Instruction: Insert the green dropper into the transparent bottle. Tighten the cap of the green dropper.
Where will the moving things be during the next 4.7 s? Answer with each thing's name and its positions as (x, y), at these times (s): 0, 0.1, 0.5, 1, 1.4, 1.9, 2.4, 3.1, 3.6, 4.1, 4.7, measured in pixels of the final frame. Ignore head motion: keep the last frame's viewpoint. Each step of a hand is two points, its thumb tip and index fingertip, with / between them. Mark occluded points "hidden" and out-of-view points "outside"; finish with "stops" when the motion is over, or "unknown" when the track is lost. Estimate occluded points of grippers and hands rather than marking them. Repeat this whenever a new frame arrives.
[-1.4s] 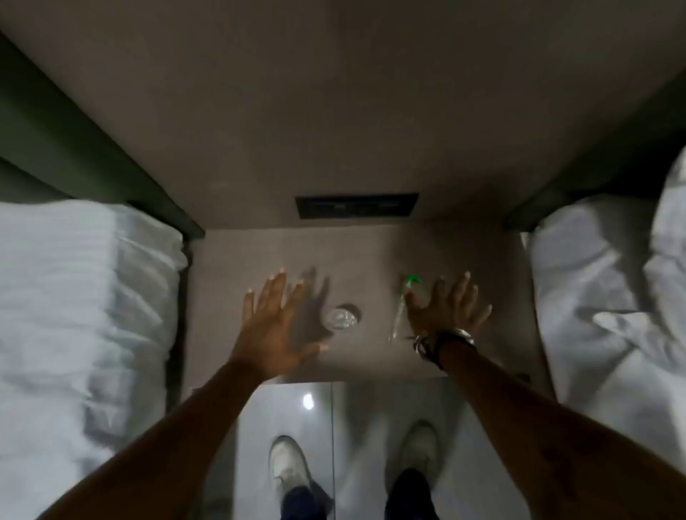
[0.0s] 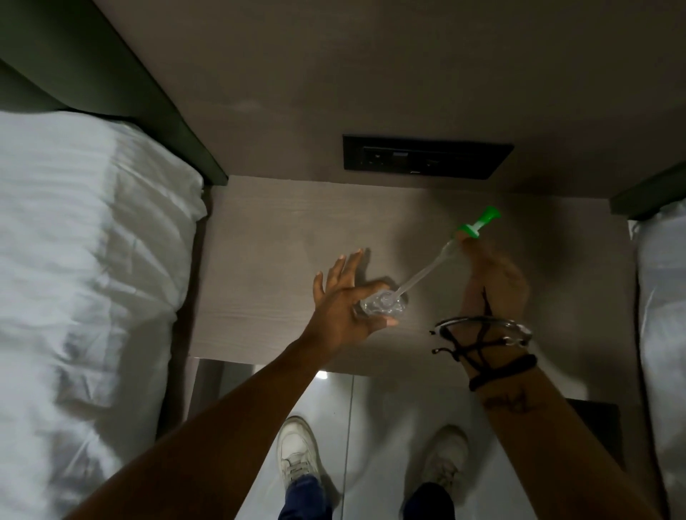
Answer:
small transparent bottle: (383, 303) (371, 305) (373, 302) (367, 304) stops
green pump dropper with clear tube: (463, 236) (436, 234) (410, 244) (382, 296) (381, 296) (379, 302) (375, 296) (382, 296) stops
left hand: (394, 323)/(389, 291) (386, 322)/(378, 288) (388, 320)/(376, 277) (383, 316)/(378, 283) (382, 315)/(377, 282) (377, 312)/(376, 284) (379, 316)/(368, 303) (384, 317)/(376, 287) (381, 316)/(376, 289) stops
right hand: (458, 233)/(459, 236) (428, 233)/(434, 224) (397, 255)/(410, 240) (373, 317)/(383, 291) (373, 314)/(377, 285) (352, 317)/(370, 283) (358, 316)/(382, 276) (363, 308)/(389, 292) (363, 316)/(380, 278) (371, 315)/(380, 294) (375, 301)/(395, 314)

